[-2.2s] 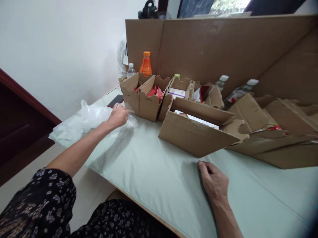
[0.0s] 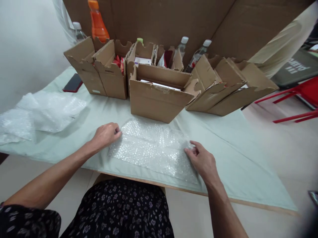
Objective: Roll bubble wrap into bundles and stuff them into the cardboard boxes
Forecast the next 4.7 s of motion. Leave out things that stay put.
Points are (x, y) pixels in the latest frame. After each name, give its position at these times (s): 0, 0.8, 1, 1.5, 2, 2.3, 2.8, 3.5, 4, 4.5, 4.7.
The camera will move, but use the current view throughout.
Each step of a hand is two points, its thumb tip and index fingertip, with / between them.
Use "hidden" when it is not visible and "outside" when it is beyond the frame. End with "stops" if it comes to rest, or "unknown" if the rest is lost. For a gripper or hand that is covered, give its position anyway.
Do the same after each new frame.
bubble wrap sheet: (154, 149) (150, 147) (144, 145) (144, 145) (144, 146) (143, 147) (147, 146) (150, 143) (152, 141) stops
left hand: (117, 132)/(115, 133) (124, 135)/(128, 127) (143, 144)/(147, 132) (139, 146)/(136, 130) (118, 138)/(114, 124) (142, 155)/(141, 137) (118, 154)/(119, 137) (125, 154)/(134, 150) (123, 143)/(124, 142) (117, 132)/(116, 134) (117, 132)/(115, 132)
right hand: (186, 148)/(188, 142) (180, 141)/(183, 131) (151, 138)/(150, 123) (149, 139)/(154, 127) (174, 144)/(180, 134) (155, 152)/(157, 138) (191, 172)/(189, 158) (189, 161)/(185, 162) (186, 157)/(184, 157) (185, 145)/(186, 146) (184, 143)/(188, 141)

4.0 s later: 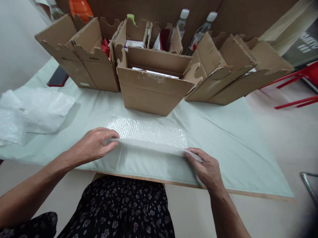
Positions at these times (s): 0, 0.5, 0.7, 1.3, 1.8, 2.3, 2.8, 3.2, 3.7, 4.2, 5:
bubble wrap sheet: (148, 138) (148, 136) (148, 135) (146, 140) (120, 142) (111, 140) (106, 125) (102, 127) (103, 127) (106, 135) (106, 137)
left hand: (116, 141)/(118, 140) (111, 129)/(110, 131) (110, 129)/(109, 129) (108, 129)/(104, 133) (104, 103)/(103, 93) (106, 151)/(114, 139) (105, 144)/(108, 136) (104, 147)/(106, 144) (106, 151)/(106, 150) (107, 155)/(107, 156) (105, 154)/(106, 151)
right hand: (185, 152)/(183, 152) (184, 139)/(186, 139) (183, 137)/(188, 134) (179, 140)/(182, 141) (135, 161)/(133, 143) (124, 153)/(123, 151) (112, 138)/(121, 123) (116, 145)/(113, 134) (121, 145)/(114, 144) (119, 144)/(116, 147) (115, 149)/(113, 146)

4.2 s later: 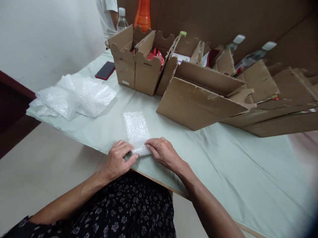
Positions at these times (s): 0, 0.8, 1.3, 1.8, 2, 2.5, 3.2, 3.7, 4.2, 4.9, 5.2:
bubble wrap sheet: (137, 134) (137, 135) (137, 132) (140, 136) (138, 132) (142, 140) (157, 160) (176, 147) (214, 66) (186, 69) (185, 74)
left hand: (136, 151)/(134, 152) (134, 150)/(134, 147) (133, 140)/(132, 135) (136, 134)/(135, 129) (132, 134)/(129, 125) (143, 144)/(145, 137) (156, 166)/(159, 163) (163, 130)/(166, 122) (174, 87)/(180, 82) (174, 89)/(179, 87) (176, 89)/(178, 89)
right hand: (146, 145)/(142, 147) (143, 148)/(140, 145) (145, 146)/(141, 141) (145, 147)/(143, 138) (146, 142)/(142, 134) (146, 148)/(146, 140) (157, 169)/(153, 145) (187, 148)/(185, 144) (222, 66)/(222, 58) (187, 70)/(180, 71) (192, 67)/(182, 70)

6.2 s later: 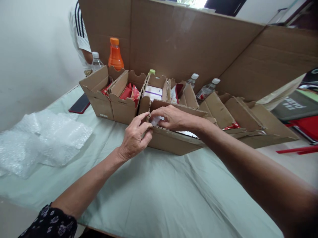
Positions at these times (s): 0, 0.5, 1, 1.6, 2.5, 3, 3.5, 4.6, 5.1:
cardboard box with white carton: (176, 134) (180, 137) (180, 135) (153, 155) (212, 180) (204, 152) (213, 146) (205, 115) (205, 115)
bubble wrap sheet: (156, 121) (158, 121) (158, 121) (120, 146) (180, 172) (191, 155) (205, 149) hidden hidden
left hand: (150, 129)/(153, 127) (152, 131)/(153, 120) (154, 136)/(153, 124) (119, 164)/(118, 156) (173, 213)/(174, 184) (191, 210)/(194, 180) (218, 208)/(213, 173) (185, 170)/(183, 157) (157, 166)/(161, 161)
right hand: (160, 122)/(149, 122) (162, 122)/(151, 121) (218, 151)/(221, 142) (186, 175)/(182, 160) unknown

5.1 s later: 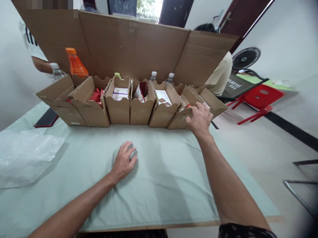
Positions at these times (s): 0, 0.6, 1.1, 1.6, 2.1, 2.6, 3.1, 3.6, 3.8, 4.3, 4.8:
cardboard box with red and white packet: (142, 102) (142, 102) (137, 110) (180, 174) (164, 156) (147, 124) (143, 126) stops
bubble wrap sheet: (29, 157) (29, 157) (29, 157) (29, 157) (29, 157) (29, 157) (8, 162) (6, 192) (12, 202) (137, 181) (145, 177)
left hand: (134, 156)/(137, 150) (133, 155)/(137, 150) (124, 143)/(123, 136) (122, 143)/(123, 138) (125, 164)/(129, 150) (110, 144)/(108, 134) (29, 165)/(11, 154) (26, 185)/(16, 175) (23, 187)/(30, 179) (137, 195)/(135, 172) (124, 164)/(130, 157)
right hand: (186, 115)/(186, 109) (170, 107)/(168, 97) (145, 117)/(142, 117) (228, 200)/(235, 181) (175, 175)/(174, 170) (157, 146)/(158, 142) (156, 147)/(157, 144) (160, 150)/(161, 145) (161, 152)/(161, 147) (152, 174)/(148, 163) (152, 166)/(148, 162)

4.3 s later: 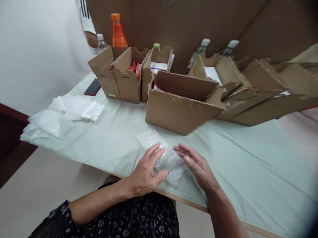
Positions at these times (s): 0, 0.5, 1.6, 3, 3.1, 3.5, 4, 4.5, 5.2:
bubble wrap sheet: (164, 157) (172, 157) (172, 146) (157, 158) (156, 160) (161, 159) (160, 157) (160, 155) (159, 147)
left hand: (163, 168)/(164, 149) (151, 141)/(157, 136) (149, 140)/(151, 145) (146, 134)/(148, 126) (153, 140)/(156, 132) (159, 152)/(156, 135) (157, 163)/(157, 145) (141, 157)/(141, 142) (138, 161)/(142, 139)
right hand: (181, 156)/(177, 146) (181, 150)/(176, 146) (193, 143)/(192, 146) (169, 149)/(165, 140) (162, 150)/(159, 138) (169, 155)/(173, 141) (171, 161)/(170, 147) (194, 178)/(190, 163) (185, 158)/(183, 158)

